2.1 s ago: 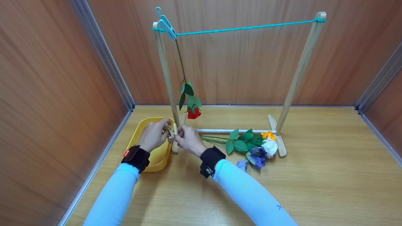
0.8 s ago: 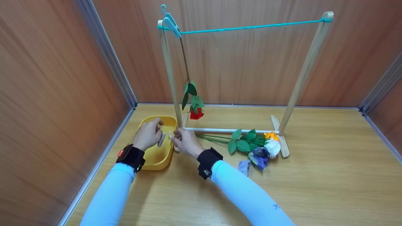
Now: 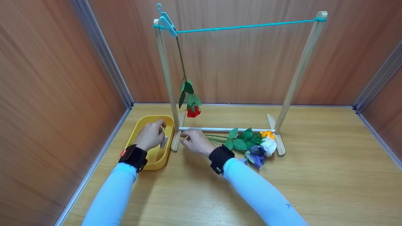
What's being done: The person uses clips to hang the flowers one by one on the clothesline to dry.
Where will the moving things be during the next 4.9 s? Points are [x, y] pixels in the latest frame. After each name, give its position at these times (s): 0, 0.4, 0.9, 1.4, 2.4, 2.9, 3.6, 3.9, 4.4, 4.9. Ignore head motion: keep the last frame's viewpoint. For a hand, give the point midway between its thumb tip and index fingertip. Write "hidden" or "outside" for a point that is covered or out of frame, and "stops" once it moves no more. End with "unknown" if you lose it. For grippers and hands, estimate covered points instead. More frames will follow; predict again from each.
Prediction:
pale lilac clip: [164, 141] [171, 140] [183, 136] [195, 141] [211, 147] [214, 148] [213, 149] [211, 147] [206, 144] [203, 142]
blue-purple flower: [254, 156] [254, 156] [254, 156] [254, 156] [254, 156] [254, 156] [254, 156] [254, 156] [254, 156] [242, 160]
left hand: [161, 131] [168, 131] [178, 129] [188, 136] [202, 142] [210, 148] [209, 150] [206, 148] [202, 145] [198, 144]
right hand: [177, 139] [188, 135] [200, 133] [210, 140] [213, 147] [215, 148] [215, 149] [219, 146] [230, 144] [233, 150]

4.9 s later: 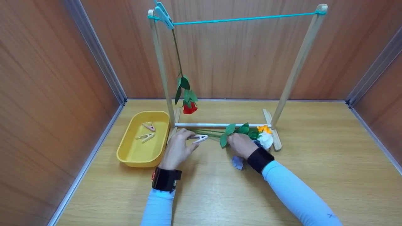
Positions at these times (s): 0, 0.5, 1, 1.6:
blue-purple flower: [244, 157] [251, 145] [256, 139] [260, 136]
right hand: [230, 146] [230, 145] [229, 136] [229, 133]

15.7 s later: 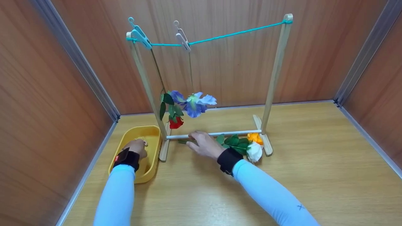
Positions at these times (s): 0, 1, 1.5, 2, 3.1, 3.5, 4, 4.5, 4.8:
cream clip: hidden [176, 146] [197, 149] [208, 154] [207, 153] [207, 154] [202, 147] stops
right hand: [185, 140] [198, 140] [203, 146] [205, 153] [209, 152] [210, 152] [222, 144] [228, 151] [229, 150]

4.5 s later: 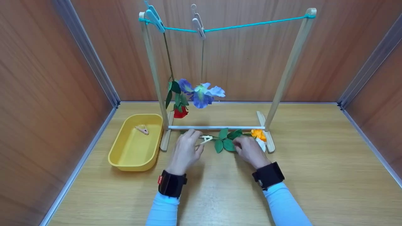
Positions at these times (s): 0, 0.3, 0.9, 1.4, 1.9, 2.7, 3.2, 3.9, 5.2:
white rose: [239, 144] [241, 142] [241, 141] [242, 137] [248, 136] [248, 156] [245, 152] [243, 154] [251, 157]
right hand: [231, 145] [231, 144] [228, 139] [229, 134] [232, 132] [236, 153] [233, 151] [227, 155] [220, 153]

